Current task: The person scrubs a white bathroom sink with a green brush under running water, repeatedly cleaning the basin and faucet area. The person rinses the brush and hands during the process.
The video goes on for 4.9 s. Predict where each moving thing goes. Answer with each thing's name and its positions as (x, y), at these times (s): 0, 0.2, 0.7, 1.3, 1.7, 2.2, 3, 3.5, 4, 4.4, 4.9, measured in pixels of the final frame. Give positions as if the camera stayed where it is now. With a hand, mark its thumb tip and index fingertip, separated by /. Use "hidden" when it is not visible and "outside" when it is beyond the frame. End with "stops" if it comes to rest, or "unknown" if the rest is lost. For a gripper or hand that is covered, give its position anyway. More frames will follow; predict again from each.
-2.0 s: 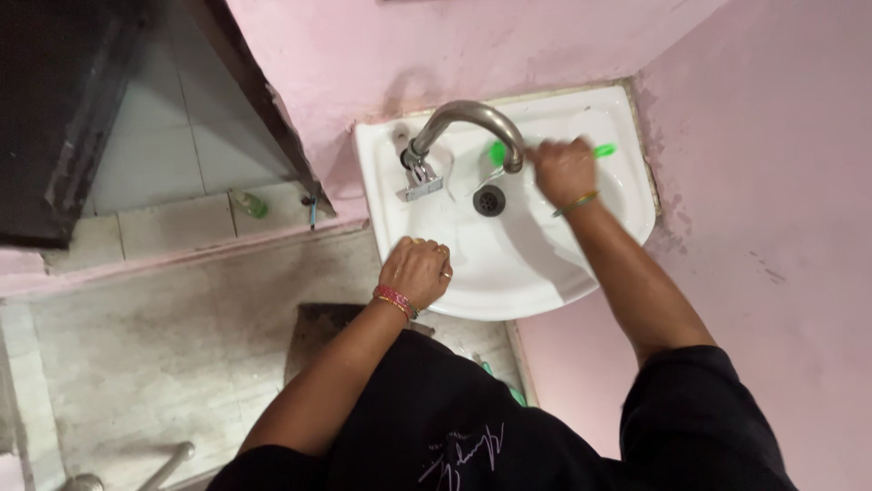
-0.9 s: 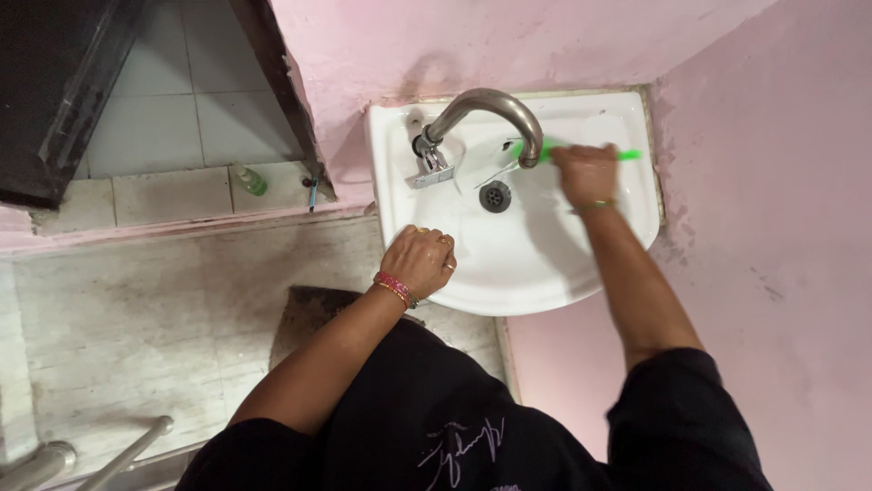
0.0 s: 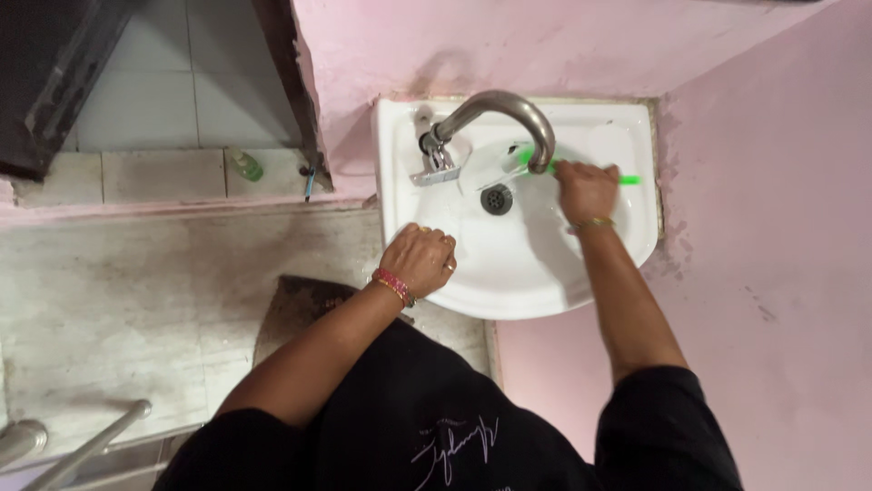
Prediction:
green scrub brush: (572, 170) (537, 169) (541, 185) (563, 167) (553, 172) (555, 186) (499, 203) (481, 241) (558, 198) (482, 241) (540, 265)
right hand: (551, 168)/(550, 170) (540, 169)/(534, 173) (518, 188)/(506, 183) (554, 173)/(550, 173) (549, 172)/(540, 168) (530, 181)/(529, 174) (482, 212)/(483, 208) (486, 228)/(487, 224) (540, 186)/(544, 184) (477, 237)/(483, 233) (523, 279)/(530, 261)

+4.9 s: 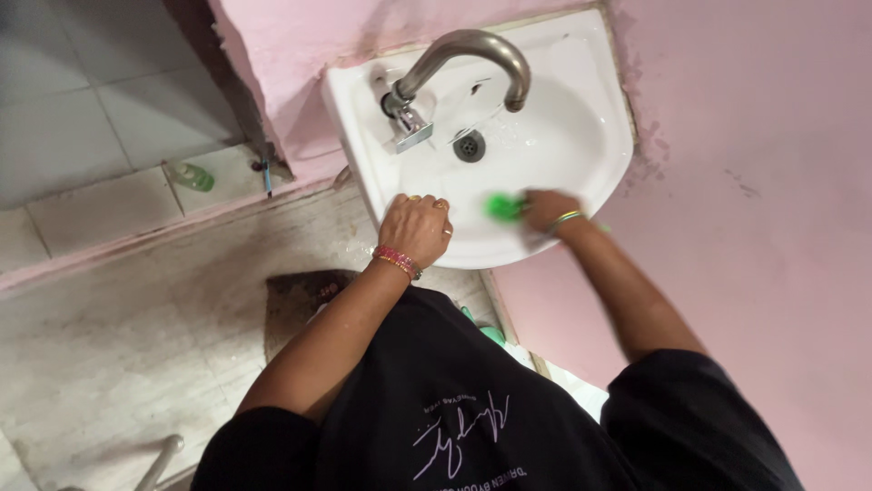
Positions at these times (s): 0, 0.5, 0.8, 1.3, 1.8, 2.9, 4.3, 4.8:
green scrub brush: (531, 211) (473, 154) (533, 155) (630, 187) (582, 248) (407, 194) (414, 159) (448, 233)
left hand: (443, 223)/(439, 222) (445, 224)/(440, 225) (447, 223)/(441, 225) (458, 224)/(445, 231) (487, 249)/(478, 233) (380, 177)/(374, 145) (382, 153)/(391, 140) (389, 174)/(391, 151)
right hand: (518, 229)/(520, 210) (471, 151)/(476, 143) (519, 138)/(522, 128) (595, 209)/(604, 183) (569, 232)/(571, 224) (411, 202)/(414, 188) (416, 174)/(403, 174) (459, 252)/(445, 256)

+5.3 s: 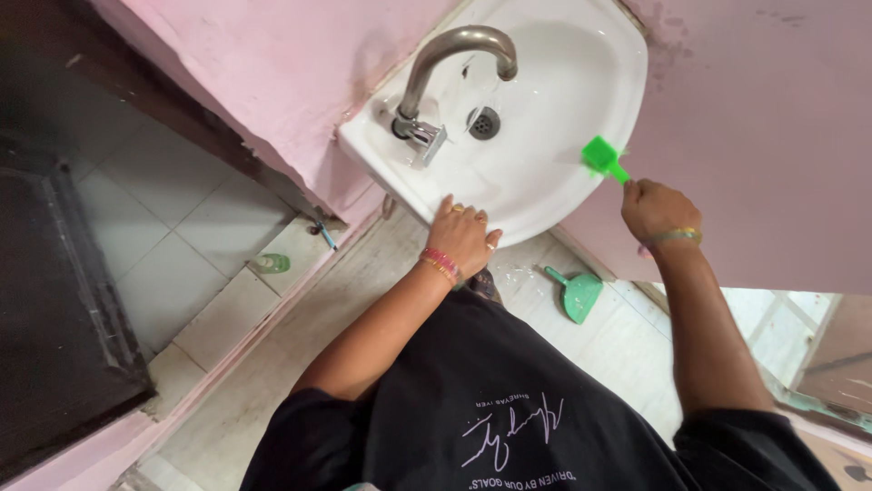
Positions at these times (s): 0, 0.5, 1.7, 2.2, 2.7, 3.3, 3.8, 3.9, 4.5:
green scrub brush: (625, 181) (551, 152) (586, 15) (623, 26) (603, 187) (579, 217) (624, 204) (634, 202) (508, 266)
left hand: (497, 231)/(479, 220) (511, 213)/(499, 217) (506, 180)/(496, 188) (500, 186)/(489, 197) (504, 187)/(492, 198) (506, 198)/(495, 204) (507, 199)/(494, 206) (506, 201)/(493, 208) (512, 191)/(509, 192)
right hand: (617, 194)/(616, 212) (566, 155)/(569, 164) (574, 22)/(570, 35) (629, 34)/(628, 43) (617, 186)/(613, 196) (605, 213)/(599, 220) (633, 210)/(619, 232) (634, 207)/(623, 224) (527, 257)/(539, 274)

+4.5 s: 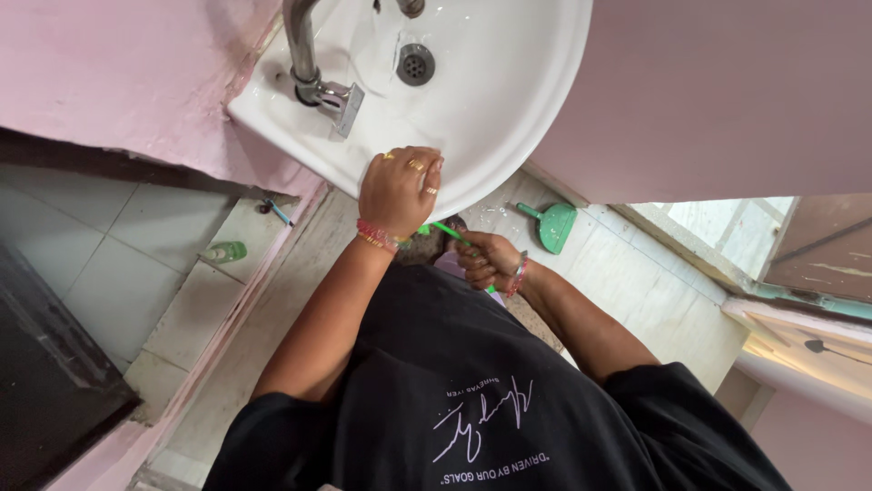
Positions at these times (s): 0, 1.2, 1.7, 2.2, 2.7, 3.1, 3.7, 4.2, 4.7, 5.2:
green scrub brush: (456, 239) (534, 175) (326, 171) (301, 188) (426, 239) (484, 236) (520, 153) (560, 71) (412, 147) (411, 71)
left hand: (429, 167)/(428, 167) (320, 182)/(316, 171) (295, 223)/(309, 211) (296, 199)/(270, 180) (422, 235)/(431, 231) (489, 226)/(489, 227) (454, 195)/(434, 153) (427, 68)/(429, 56) (383, 133)/(377, 137) (386, 160)/(382, 175)
right hand: (476, 225)/(490, 243) (550, 198)/(543, 195) (320, 194)/(323, 187) (371, 249)/(356, 214) (473, 229)/(472, 229) (478, 254)/(468, 248) (525, 156)/(516, 157) (579, 94)/(571, 73) (387, 89)/(382, 92) outside

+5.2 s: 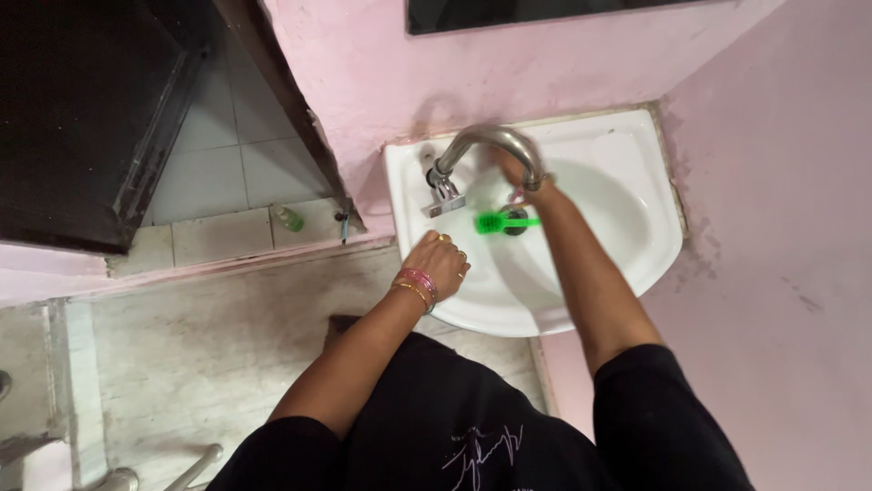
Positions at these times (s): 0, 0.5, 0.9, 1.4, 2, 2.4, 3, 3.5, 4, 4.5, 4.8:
left hand: (467, 264)/(454, 270) (459, 267)/(450, 273) (454, 277)/(430, 284) (471, 310)/(447, 308) (478, 284)/(475, 284) (516, 309)/(495, 306) (535, 308)/(523, 285) (531, 254)/(537, 258) (542, 222)/(539, 229) (511, 303)/(502, 286) (467, 297)/(465, 292)
right hand: (516, 140)/(511, 134) (480, 173)/(477, 191) (510, 308)/(511, 295) (495, 226)/(486, 231) (463, 262)/(458, 249) (565, 215)/(551, 218) (588, 285)/(586, 283) (536, 178)/(540, 185) (633, 236)/(636, 214) (529, 288)/(526, 283) (527, 189)/(517, 190)

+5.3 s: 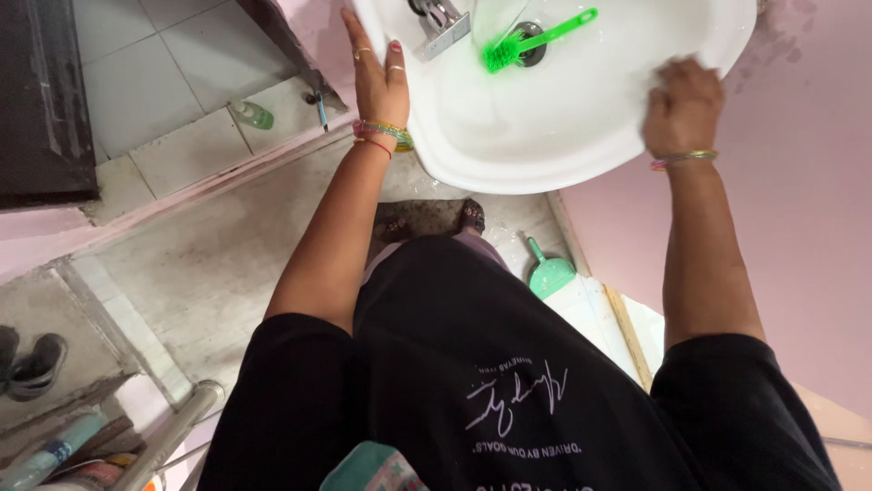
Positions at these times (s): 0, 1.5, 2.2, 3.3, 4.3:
green scrub brush: (540, 40) (540, 40) (540, 40) (540, 40) outside
left hand: (395, 52)/(346, 15) (462, 86)/(464, 88) (459, 84)/(465, 86) (464, 83)/(468, 89) (467, 88)/(466, 95)
right hand: (657, 94)/(657, 77) outside outside outside outside/(519, 3)

